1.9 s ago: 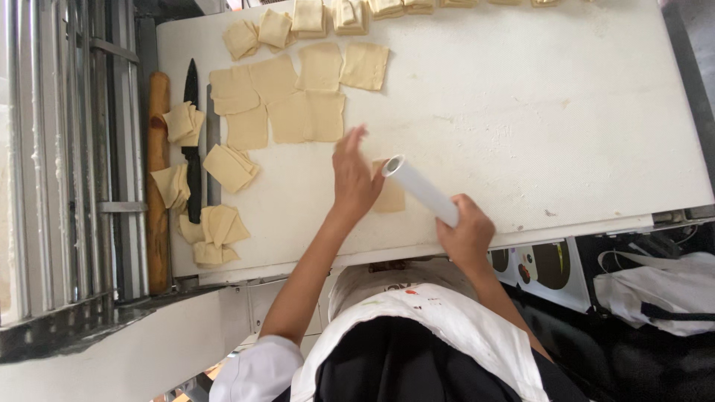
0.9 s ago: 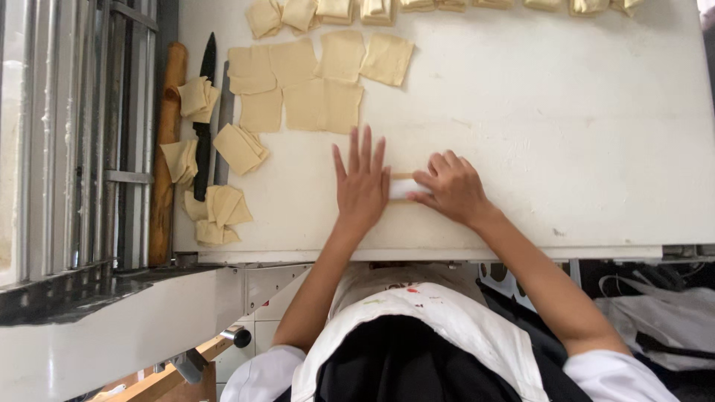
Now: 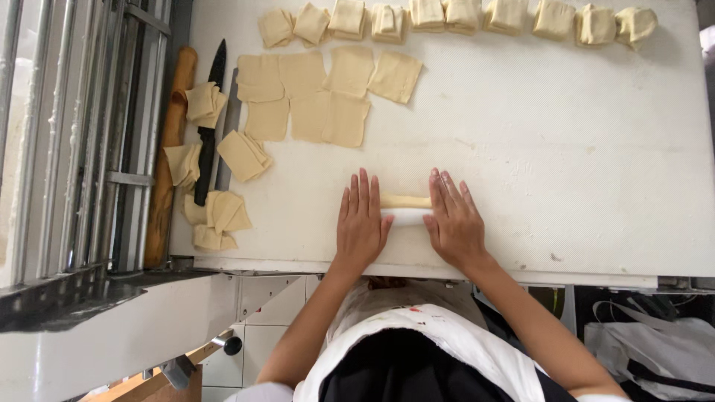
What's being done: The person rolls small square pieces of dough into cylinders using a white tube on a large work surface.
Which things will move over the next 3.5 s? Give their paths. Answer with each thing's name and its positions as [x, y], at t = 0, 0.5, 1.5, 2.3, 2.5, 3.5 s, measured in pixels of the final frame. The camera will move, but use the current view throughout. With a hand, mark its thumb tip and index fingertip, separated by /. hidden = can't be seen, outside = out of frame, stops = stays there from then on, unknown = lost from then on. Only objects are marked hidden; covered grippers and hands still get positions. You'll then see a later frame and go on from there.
white rolling tube: [407, 217] [409, 216] [408, 208] [404, 206] [412, 224] [390, 212]
square dough piece: [406, 208] [406, 208] [406, 208] [406, 208] [410, 226] [409, 151]
left hand: [392, 212]/[371, 176] [392, 202]/[374, 168] [409, 173]/[403, 165] [391, 179]/[386, 144] [401, 231]/[388, 190] [400, 115]/[402, 122]
right hand: [426, 211]/[435, 176] [429, 207]/[443, 171] [415, 214]/[440, 195] [426, 176]/[426, 141] [437, 224]/[440, 187] [440, 145]/[411, 139]

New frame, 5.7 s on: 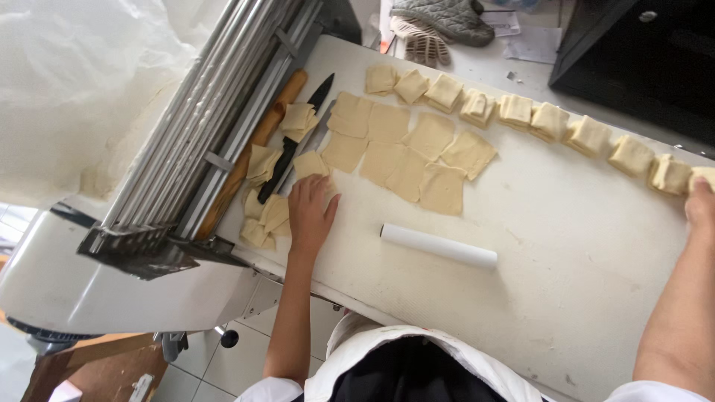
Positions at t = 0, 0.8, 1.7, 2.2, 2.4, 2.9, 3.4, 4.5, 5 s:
white rolling tube: [439, 247] [454, 246] [403, 223] [415, 233] [421, 251] [437, 278] [448, 263] [430, 305] [427, 272]
stack of dough squares: [703, 181] [546, 235] [551, 233] stops
square dough piece: hidden hidden [412, 284] [410, 277] [434, 266] [441, 264] [441, 264] [419, 270] [421, 261]
left hand: [338, 194]/[327, 177] [422, 247]/[421, 223] [383, 237]/[373, 218] [394, 246]/[384, 225] [398, 262]/[391, 240] [421, 281]/[413, 250] [438, 235]/[438, 204] [407, 256]/[408, 238] [412, 239]/[418, 211]
right hand: [697, 157]/[707, 158] [546, 237]/[560, 224] [451, 270]/[463, 253] [416, 285]/[422, 273] [438, 265]/[451, 252] [455, 282]/[466, 262] [467, 252]/[474, 228] [439, 320]/[450, 297] [427, 276]/[446, 262]

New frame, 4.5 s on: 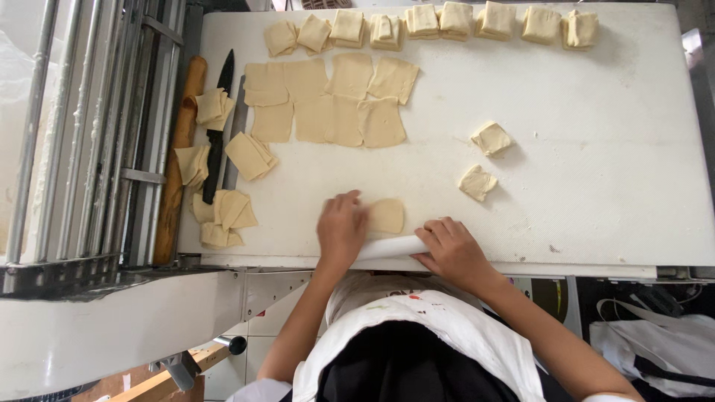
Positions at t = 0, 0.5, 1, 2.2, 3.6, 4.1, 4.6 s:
white rolling tube: [397, 246] [386, 217] [388, 187] [410, 215] [373, 147] [390, 164] [426, 214]
square dough piece: [383, 217] [385, 208] [385, 208] [404, 213] [445, 50] stops
square dough piece: [477, 183] [477, 183] [477, 183] [477, 183] [477, 183] [438, 203] [422, 166]
left hand: [364, 208]/[359, 190] [366, 190]/[362, 160] [367, 160]/[356, 128] [394, 210]/[388, 205] [376, 160]/[367, 136] [383, 176]/[374, 155] [422, 225]/[412, 188]
right hand: [415, 257]/[418, 231] [392, 220]/[406, 200] [403, 168]/[403, 135] [425, 231]/[431, 208] [467, 151]/[472, 139] [441, 200]/[446, 185] [450, 199]/[454, 191]

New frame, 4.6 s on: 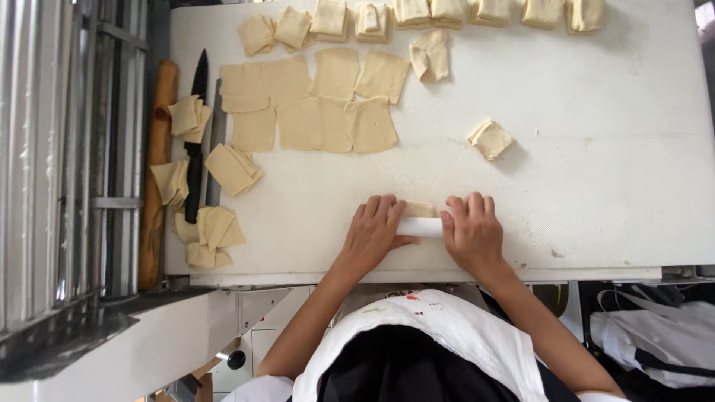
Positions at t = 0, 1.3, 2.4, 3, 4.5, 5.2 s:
white rolling tube: [420, 228] [431, 235] [434, 201] [401, 215] [395, 246] [390, 218]
square dough piece: [418, 214] [418, 214] [418, 214] [418, 214] [396, 189] [408, 137]
left hand: [417, 240]/[404, 202] [398, 229]/[393, 228] [361, 200]/[348, 180] [389, 174]/[377, 138] [421, 182]/[406, 170] [347, 108]/[339, 93]
right hand: [444, 211]/[447, 202] [456, 240]/[459, 229] [440, 221]/[463, 204] [408, 181]/[405, 146] [418, 241]/[433, 198] [431, 124]/[423, 118]

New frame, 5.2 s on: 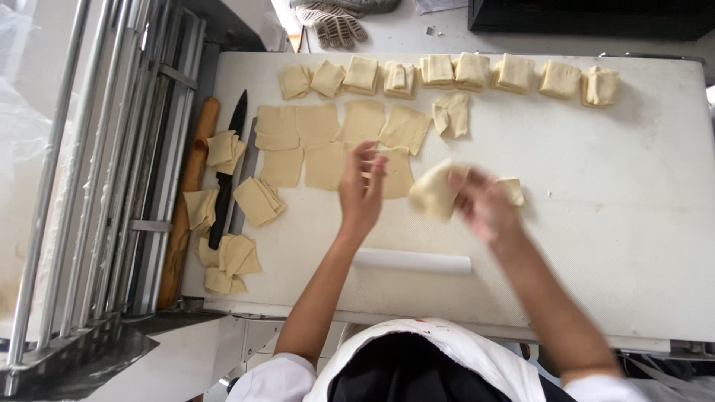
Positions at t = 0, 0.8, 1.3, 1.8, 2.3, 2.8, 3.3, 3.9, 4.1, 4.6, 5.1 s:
white rolling tube: [411, 261] [419, 255] [420, 307] [410, 268] [408, 236] [406, 231] [403, 287] [415, 305] [409, 310] [406, 236] [412, 248]
square dough piece: [436, 190] [436, 164] stops
square dough piece: hidden [511, 196] [409, 299] [404, 260] [404, 260] [404, 260] [414, 296] [427, 259] [410, 244] stops
left hand: [382, 159]/[376, 145] [403, 257]/[393, 234] [394, 318]/[380, 291] [400, 286]/[384, 262] [384, 216]/[371, 188] [383, 207]/[366, 180] [414, 309]/[407, 268] [408, 255]/[403, 239] [380, 264]/[366, 242] [386, 226]/[372, 195] [397, 241]/[371, 212]
right hand: [456, 178]/[449, 171] [500, 202]/[514, 191] [426, 255]/[421, 233] [434, 255]/[445, 261] [430, 205]/[426, 179] [428, 201]/[430, 170] [436, 296]/[434, 262] [434, 316]/[440, 289] [426, 318]/[431, 293] [411, 222]/[414, 197] [421, 241]/[424, 202]

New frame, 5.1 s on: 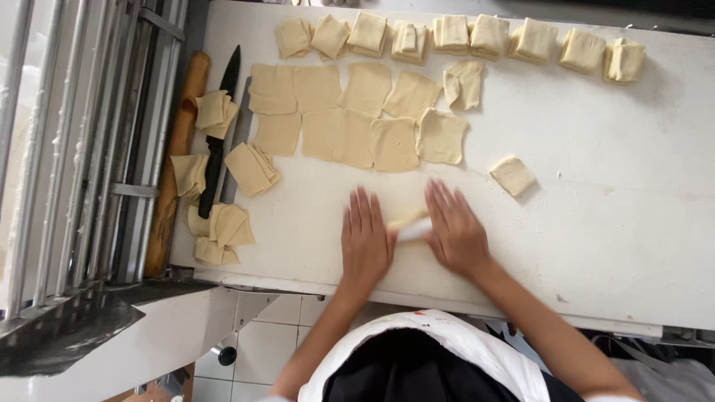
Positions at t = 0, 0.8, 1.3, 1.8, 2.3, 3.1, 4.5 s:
white rolling tube: [412, 230] [405, 214] [407, 249] [403, 261] stops
square dough piece: [409, 221] [409, 221] [426, 239] [457, 214] [479, 159] [505, 94] [501, 97]
left hand: [396, 222]/[370, 190] [400, 227]/[375, 177] [412, 238]/[419, 227] [477, 197]/[468, 192] [447, 116]/[441, 107] [427, 107]/[433, 104] [357, 185]/[362, 169]
right hand: [423, 224]/[429, 182] [427, 212]/[434, 171] [455, 266]/[452, 245] [461, 231]/[455, 178] [510, 92]/[513, 60] [516, 113]/[521, 111] [514, 133]/[534, 131]

